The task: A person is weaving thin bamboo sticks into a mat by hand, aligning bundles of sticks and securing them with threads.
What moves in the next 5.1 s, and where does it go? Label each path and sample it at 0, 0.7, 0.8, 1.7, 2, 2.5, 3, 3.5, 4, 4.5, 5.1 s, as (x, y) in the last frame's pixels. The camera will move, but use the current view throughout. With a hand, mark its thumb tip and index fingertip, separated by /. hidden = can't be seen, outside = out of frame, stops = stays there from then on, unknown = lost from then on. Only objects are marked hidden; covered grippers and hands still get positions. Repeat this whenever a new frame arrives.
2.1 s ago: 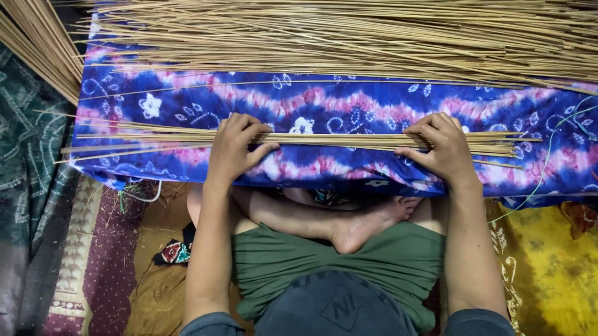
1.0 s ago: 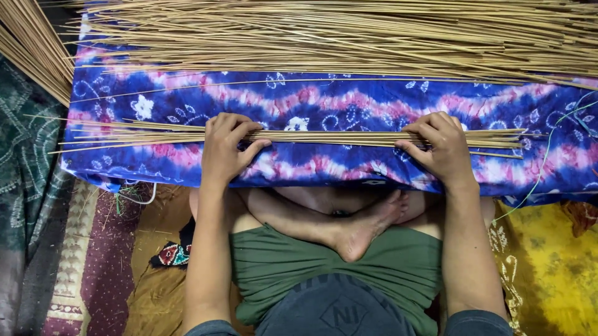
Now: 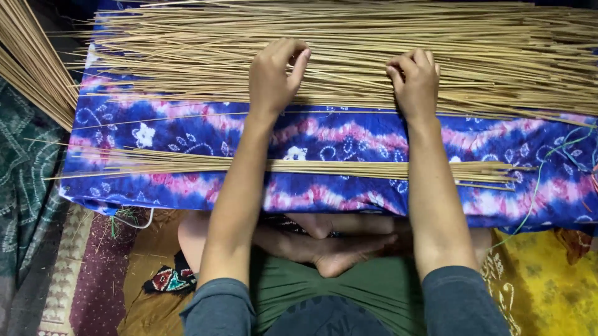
single thin bamboo stick: hidden (360, 32) (371, 33) (338, 81) (336, 90) (335, 93) (335, 95) (332, 87) (334, 85) (338, 88) (335, 81)
left hand: (306, 52)/(305, 52) (318, 68)/(319, 54) (318, 67)/(321, 56) (318, 86)/(321, 85) (316, 86)/(311, 81) (322, 98)/(320, 94) (343, 96)/(334, 94) (326, 86)/(321, 85) (323, 84)/(317, 86) (331, 89)/(326, 88) (320, 78)/(314, 81)
right hand: (388, 67)/(389, 64) (428, 48)/(426, 51) (432, 47)/(429, 48) (367, 87)/(367, 85) (363, 93)/(361, 90) (368, 87)/(367, 88) (352, 101)/(353, 96) (371, 82)/(373, 82) (380, 77)/(378, 79) (353, 83)/(355, 87) (373, 74)/(372, 79)

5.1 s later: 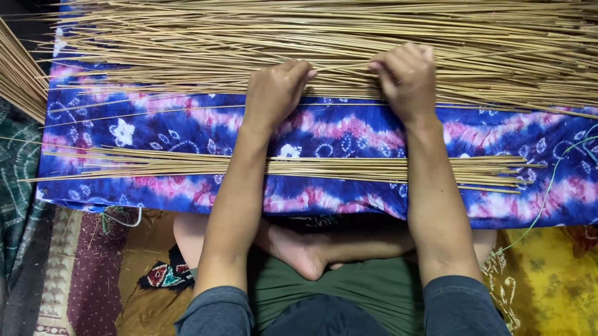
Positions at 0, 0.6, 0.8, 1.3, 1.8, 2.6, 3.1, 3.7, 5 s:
left hand: (312, 68)/(306, 71) (321, 73)/(314, 74) (310, 69)/(304, 71) (310, 69)/(302, 72) (321, 74)/(315, 75) (325, 78)/(320, 79) (323, 79)/(317, 79) (314, 70)/(309, 74) (324, 74)/(321, 76)
right hand: (371, 60)/(371, 65) (344, 69)/(348, 71) (363, 62)/(363, 70) (371, 64)/(370, 66) (349, 69)/(347, 73) (339, 76)/(343, 77) (343, 76)/(346, 76) (363, 62)/(366, 67) (339, 69)/(342, 71)

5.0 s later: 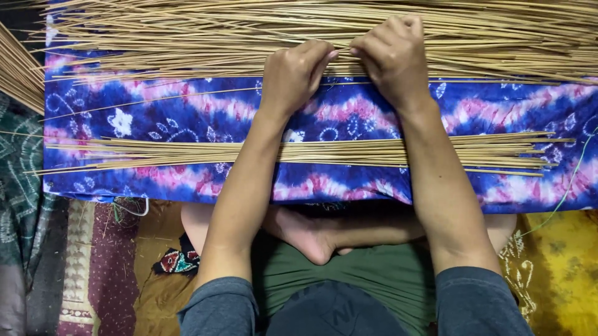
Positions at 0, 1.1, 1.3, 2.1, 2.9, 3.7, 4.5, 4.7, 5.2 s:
left hand: (331, 51)/(328, 53) (332, 58)/(335, 58) (324, 48)/(327, 43) (326, 49)/(331, 46) (317, 41)/(315, 38) (319, 42)/(315, 40) (321, 42)/(318, 44) (315, 43)/(314, 43) (316, 43)/(312, 47)
right hand: (348, 45)/(351, 47) (345, 55)/(346, 54) (369, 40)/(377, 41) (359, 42)/(358, 46) (374, 31)/(378, 36) (372, 32)/(374, 38) (366, 34)/(372, 38) (372, 34)/(376, 37) (377, 28)/(380, 31)

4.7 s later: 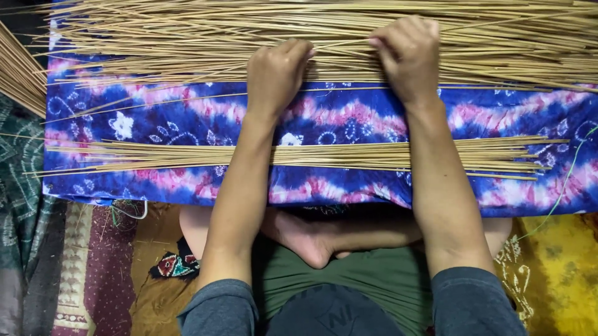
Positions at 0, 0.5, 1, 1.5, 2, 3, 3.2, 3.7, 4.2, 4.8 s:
small bundle of thin bamboo sticks: (303, 156) (303, 156) (303, 156) (303, 156) (303, 156) (303, 156) (303, 156) (303, 156) (303, 156) (309, 177)
single thin bamboo stick: (329, 47) (328, 45) (325, 56) (330, 59) (330, 62) (320, 84) (322, 84) (325, 104) (319, 138) hidden
left hand: (311, 47)/(310, 47) (312, 47)/(308, 51) (312, 54)/(313, 56) (311, 60)/(313, 57) (309, 69)/(312, 67) (335, 83)/(334, 83) (333, 84)/(333, 81) (340, 106)/(341, 104) (314, 141)/(311, 140) (268, 186)/(255, 161)
right hand: (367, 38)/(372, 41) (372, 32)/(375, 35) (345, 49)/(347, 51) (360, 52)/(362, 52) (379, 56)/(380, 55) (362, 74)/(361, 75) (369, 74)/(370, 73) (372, 104)/(371, 103) (382, 141)/(376, 136) (418, 190)/(430, 157)

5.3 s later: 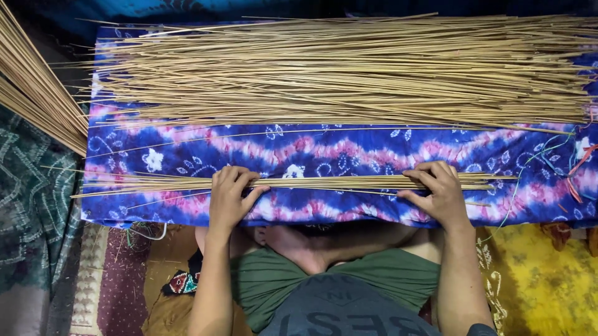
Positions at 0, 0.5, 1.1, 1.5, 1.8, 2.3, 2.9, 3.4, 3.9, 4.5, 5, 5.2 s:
small bundle of thin bamboo sticks: (306, 183) (304, 186) (305, 190) (303, 193) (304, 194) (277, 131) (537, 107) (366, 69) (437, 88) (506, 101) (509, 100) (486, 91)
light green thread: (518, 185) (518, 185) (518, 185) (518, 185) (518, 185) (518, 185) (518, 185) (518, 185) (518, 185) (521, 194) (531, 254) (526, 215)
left hand: (268, 188)/(258, 180) (272, 191)/(258, 184) (273, 196)/(257, 190) (270, 202)/(259, 193) (266, 202)/(256, 196) (245, 174)/(237, 182) (341, 194)/(342, 174) (398, 153)/(390, 123) (417, 165)/(407, 167) (435, 162)/(461, 160) (426, 165)/(449, 171) (416, 163)/(445, 166)
right hand: (397, 194)/(402, 174) (401, 191)/(407, 179) (405, 194)/(411, 185) (407, 195)/(413, 190) (410, 197)/(416, 193) (420, 174)/(426, 174) (484, 137)/(454, 124) (349, 149)/(361, 130) (375, 188)/(382, 174) (492, 200)/(494, 201) (535, 230)/(536, 223) outside

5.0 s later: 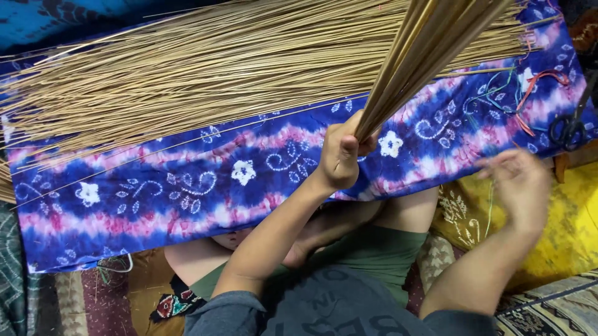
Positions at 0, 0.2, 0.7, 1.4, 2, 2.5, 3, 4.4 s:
small bundle of thin bamboo sticks: (416, 51) (392, 46) (288, 50) (244, 157) (251, 161) (254, 166) stops
light green thread: (491, 191) (477, 153) (433, 35) stops
left hand: (351, 139)/(384, 135) (342, 138)/(380, 131) (303, 138)/(351, 149) (259, 175)/(254, 137) (236, 172)/(231, 154) (255, 180)/(233, 152) (261, 184)/(233, 157) (261, 186)/(263, 179)
right hand: (492, 167)/(492, 160) (582, 72)/(564, 70) (344, 158)/(351, 159) (377, 135)/(379, 127) (388, 135)/(378, 116) (340, 165)/(340, 131) (346, 169)/(352, 133) (329, 167)/(327, 158)

